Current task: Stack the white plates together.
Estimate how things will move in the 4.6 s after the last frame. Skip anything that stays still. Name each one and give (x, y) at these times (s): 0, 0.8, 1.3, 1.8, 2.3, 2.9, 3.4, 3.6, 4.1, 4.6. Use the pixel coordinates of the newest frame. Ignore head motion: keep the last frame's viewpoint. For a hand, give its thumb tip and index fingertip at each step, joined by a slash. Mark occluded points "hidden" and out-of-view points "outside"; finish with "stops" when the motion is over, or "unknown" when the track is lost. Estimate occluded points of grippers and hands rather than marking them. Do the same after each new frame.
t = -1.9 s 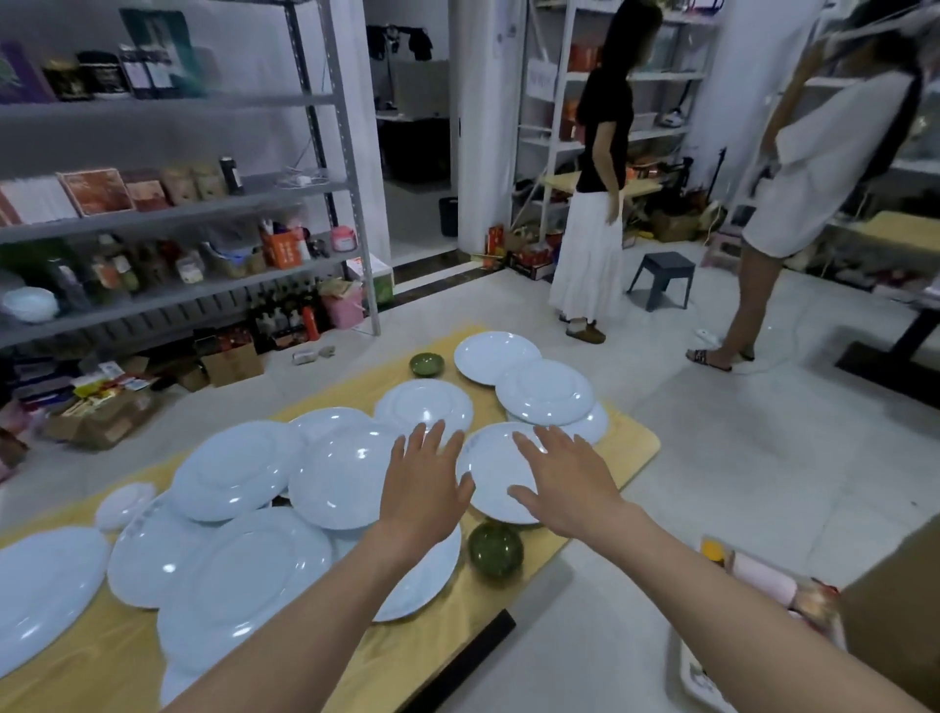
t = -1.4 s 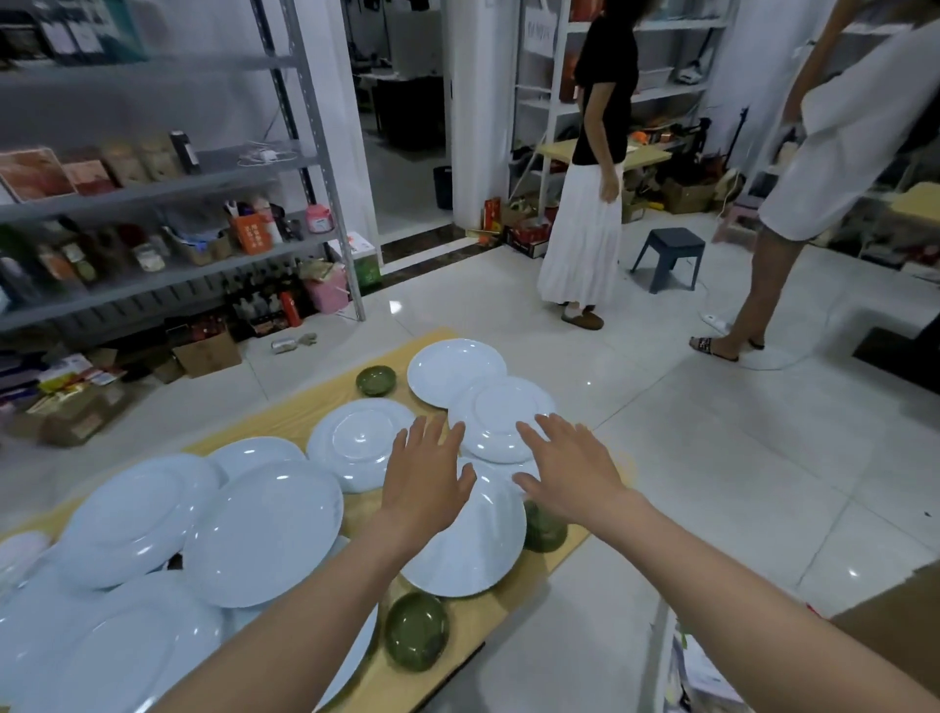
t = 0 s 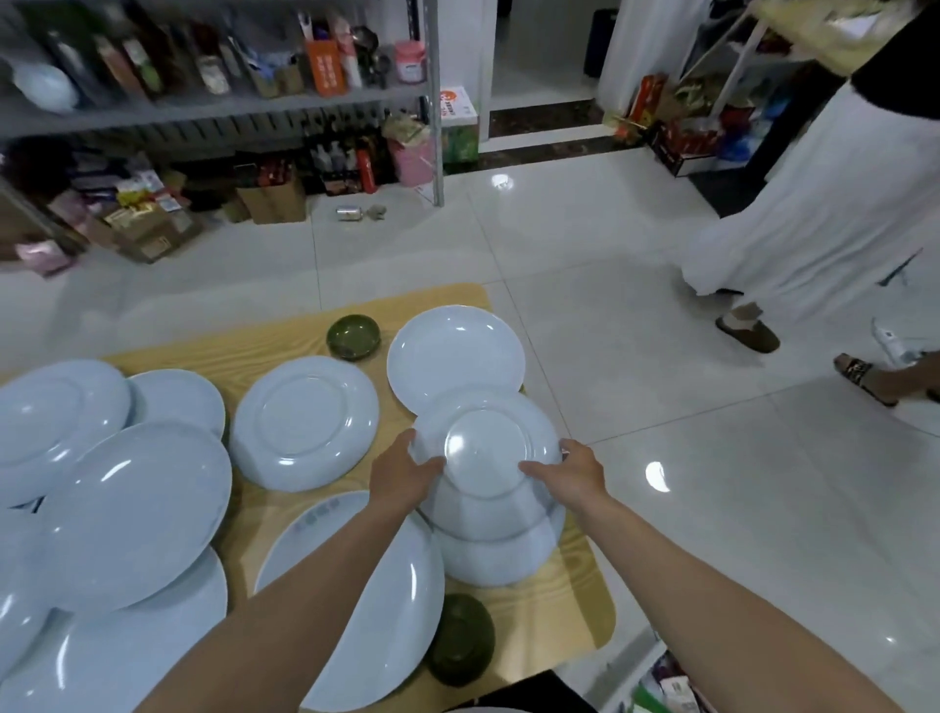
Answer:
white plate: (486, 460) (507, 386) (519, 359) (517, 382) (515, 372) (556, 338) (539, 329) (531, 324) (528, 322) (505, 320)
white plate: (455, 356) (455, 356) (455, 356) (455, 356) (455, 356) (455, 356) (455, 356) (455, 356) (445, 358) (413, 364)
left hand: (445, 455)/(411, 430) (450, 388)/(417, 360) (421, 318)/(433, 334) (436, 395)/(437, 372) (443, 404)/(426, 362) (431, 407)/(414, 379) (433, 405)/(413, 391) (428, 406)/(403, 388) (429, 408)/(389, 369) (412, 413)/(357, 387)
right hand: (520, 463)/(546, 449) (552, 385)/(570, 378) (556, 381)/(604, 362) (566, 414)/(594, 388) (561, 416)/(577, 368) (582, 395)/(625, 349) (564, 379)/(603, 339) (558, 376)/(594, 332) (555, 373)/(592, 330) (538, 377)/(573, 327)

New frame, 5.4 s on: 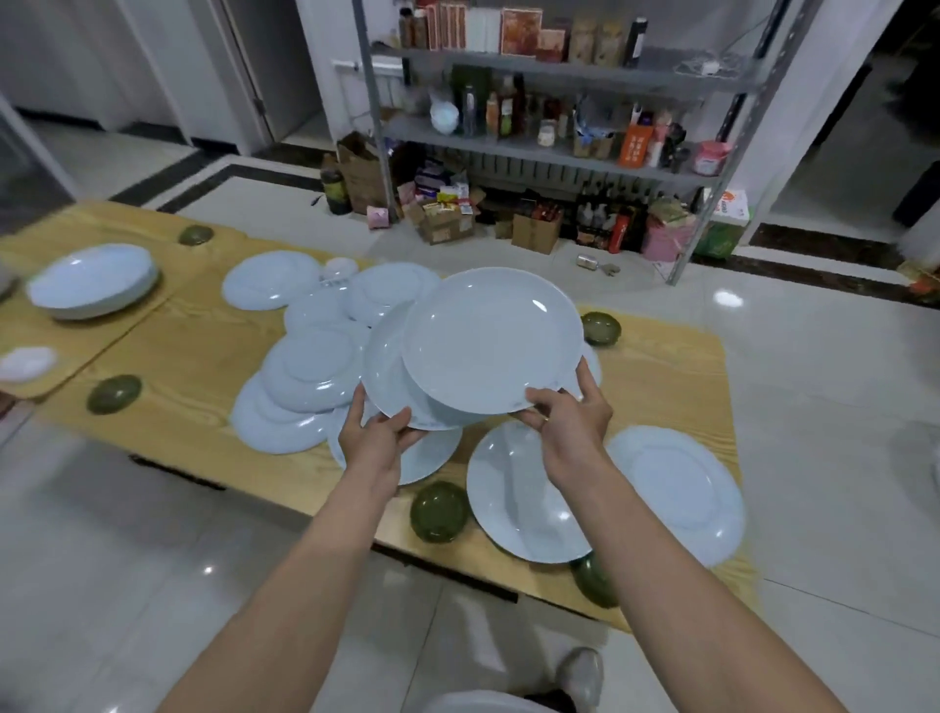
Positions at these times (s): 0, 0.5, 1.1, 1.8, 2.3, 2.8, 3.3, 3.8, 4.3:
white plate: (492, 340) (299, 360) (168, 320) (124, 269) (151, 260) (162, 273) (160, 296) (156, 297) (152, 300)
white plate: (399, 375) (56, 431) outside outside outside outside outside outside hidden
left hand: (412, 411)/(366, 386) (180, 460)/(131, 446) (42, 392)/outside outside (8, 287)/outside (38, 288)/(31, 279) (45, 292)/(41, 281) (45, 296)/(45, 282) (42, 300)/(44, 285)
right hand: (520, 396)/(566, 351) (281, 414)/(336, 360) (125, 335)/(176, 295) (39, 270)/(102, 251) (61, 255)/(119, 240) (80, 262)/(137, 253) (88, 281)/(140, 271) (92, 283)/(138, 268) (92, 287)/(131, 275)

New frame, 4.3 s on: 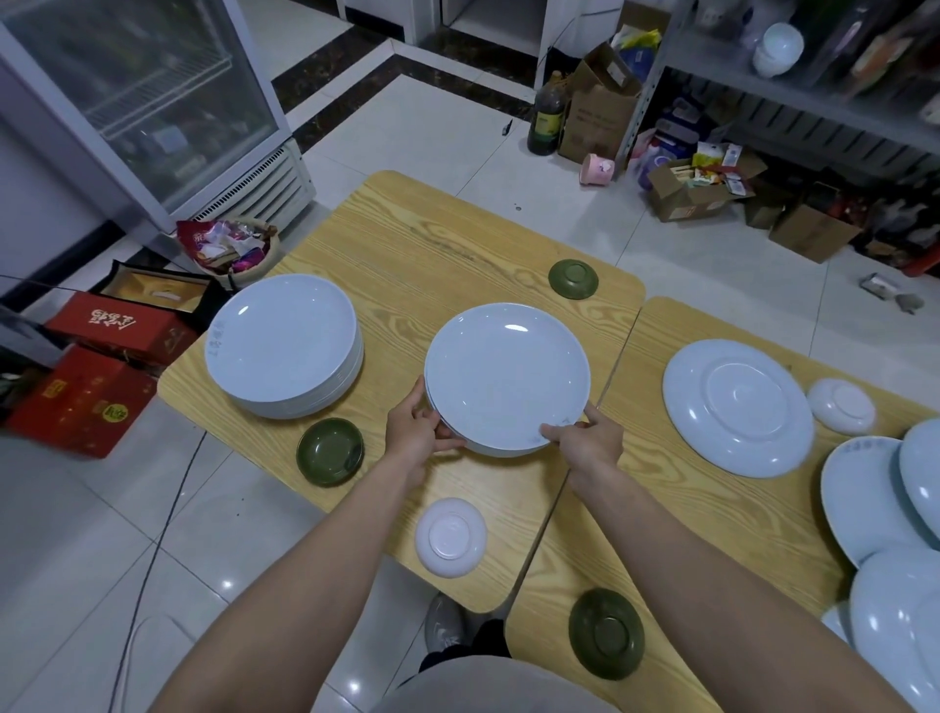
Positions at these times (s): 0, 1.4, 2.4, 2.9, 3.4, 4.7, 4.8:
left hand: (437, 415)/(423, 377) (681, 514)/(686, 455) outside outside outside outside outside
right hand: (538, 428)/(570, 396) (724, 551)/(768, 486) outside outside outside outside outside

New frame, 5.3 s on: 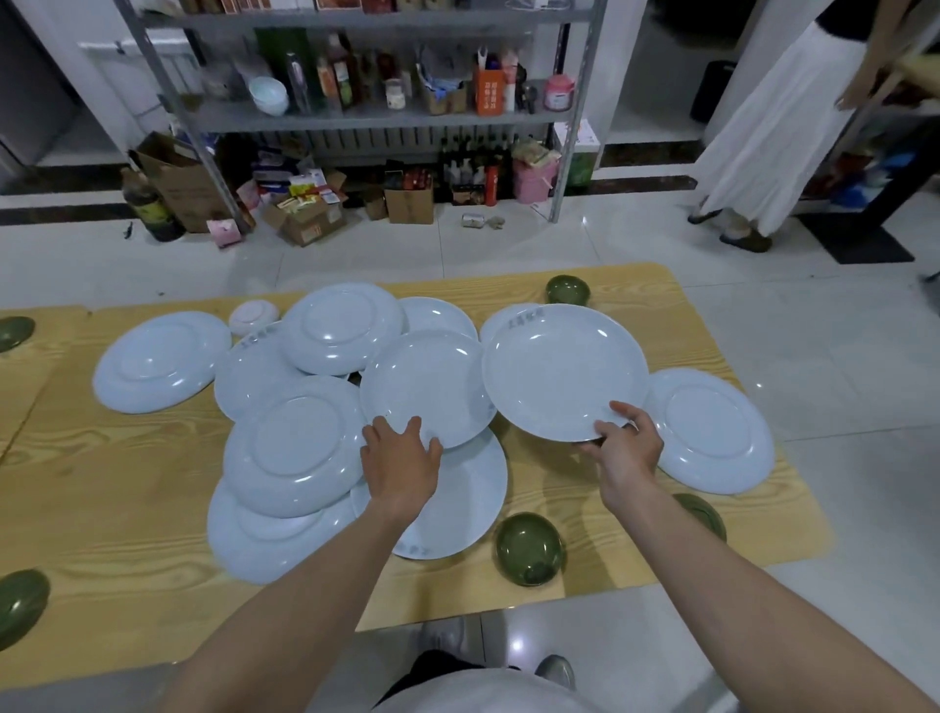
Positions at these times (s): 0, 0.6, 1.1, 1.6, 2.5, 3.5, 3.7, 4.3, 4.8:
white plate with lettering: (566, 372) (541, 374) (538, 367) (536, 364) (380, 473) outside outside outside outside
white plate: (427, 388) (422, 389) (421, 389) (421, 384) (234, 541) outside outside outside outside
left hand: (432, 435)/(414, 419) (420, 436)/(400, 422) (422, 439)/(371, 412) (430, 444)/(363, 410) (280, 622)/(158, 614) outside outside outside outside
right hand: (593, 427)/(607, 404) (570, 426)/(581, 403) (565, 416)/(620, 388) (573, 413)/(617, 380) (447, 526)/(489, 448) outside/(8, 506) outside outside outside

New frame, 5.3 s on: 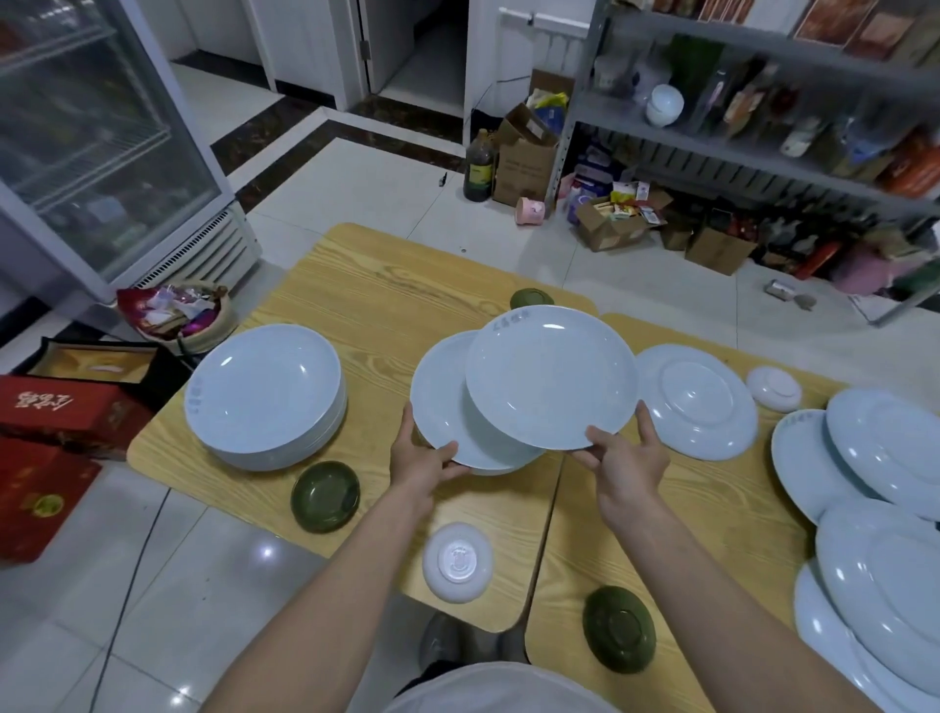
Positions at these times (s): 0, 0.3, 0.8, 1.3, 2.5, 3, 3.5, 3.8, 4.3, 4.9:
white plate with lettering: (552, 376) (528, 383) (504, 396) (491, 395) stops
white plate: (454, 404) (438, 407) (424, 412) hidden hidden hidden hidden hidden hidden hidden
left hand: (459, 451)/(412, 402) (461, 446)/(413, 398) (448, 441)/(412, 398) (439, 450)/(415, 399) (431, 430)/(442, 403) (682, 518)/(680, 457) outside outside (928, 594)/(887, 540) (894, 595)/(824, 531)
right hand: (580, 429)/(630, 400) (557, 430)/(603, 400) (538, 436)/(581, 402) (526, 437)/(559, 414) (541, 435)/(555, 426) (733, 552)/(756, 480) outside outside outside outside

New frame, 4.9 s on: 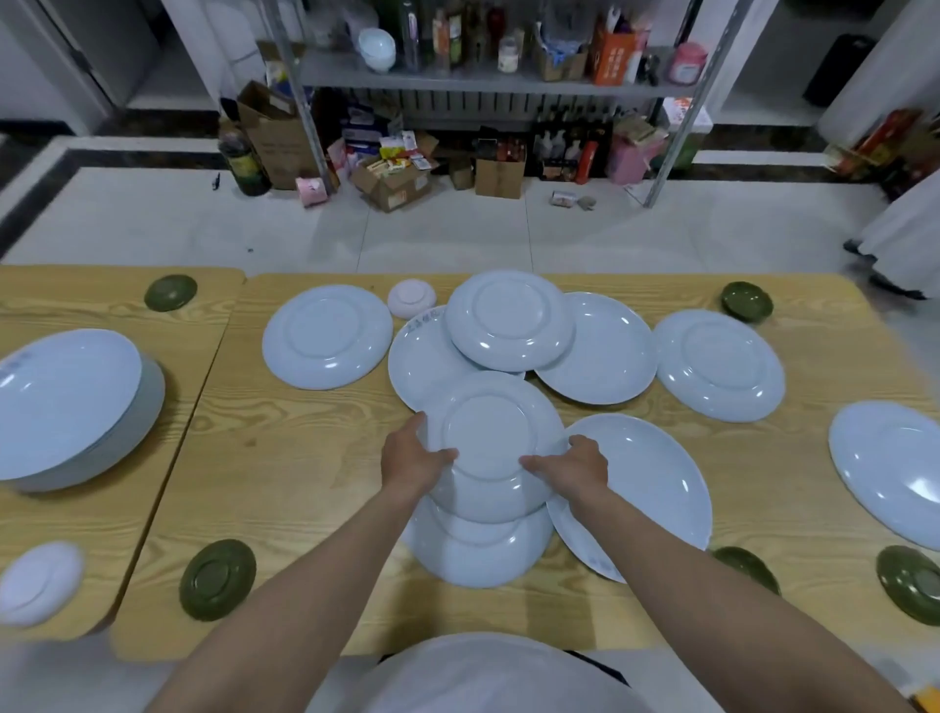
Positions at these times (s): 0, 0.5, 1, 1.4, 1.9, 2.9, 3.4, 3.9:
white plate: (491, 444) (481, 389) (473, 339) (425, 368) (335, 441) (314, 462) (309, 453) (309, 453)
left hand: (458, 450)/(419, 415) (455, 415)/(419, 396) (404, 342)/(384, 332) (331, 388)/(343, 364) (247, 471)/(250, 437) (234, 473)/(247, 467) (317, 411)/(314, 367) (460, 405)/(449, 350)
right hand: (519, 456)/(570, 441) (517, 407)/(546, 392) (575, 319)/(547, 346) (511, 387)/(501, 378) (395, 473)/(396, 430) (368, 489)/(361, 468) (399, 452)/(423, 392) (512, 413)/(530, 348)

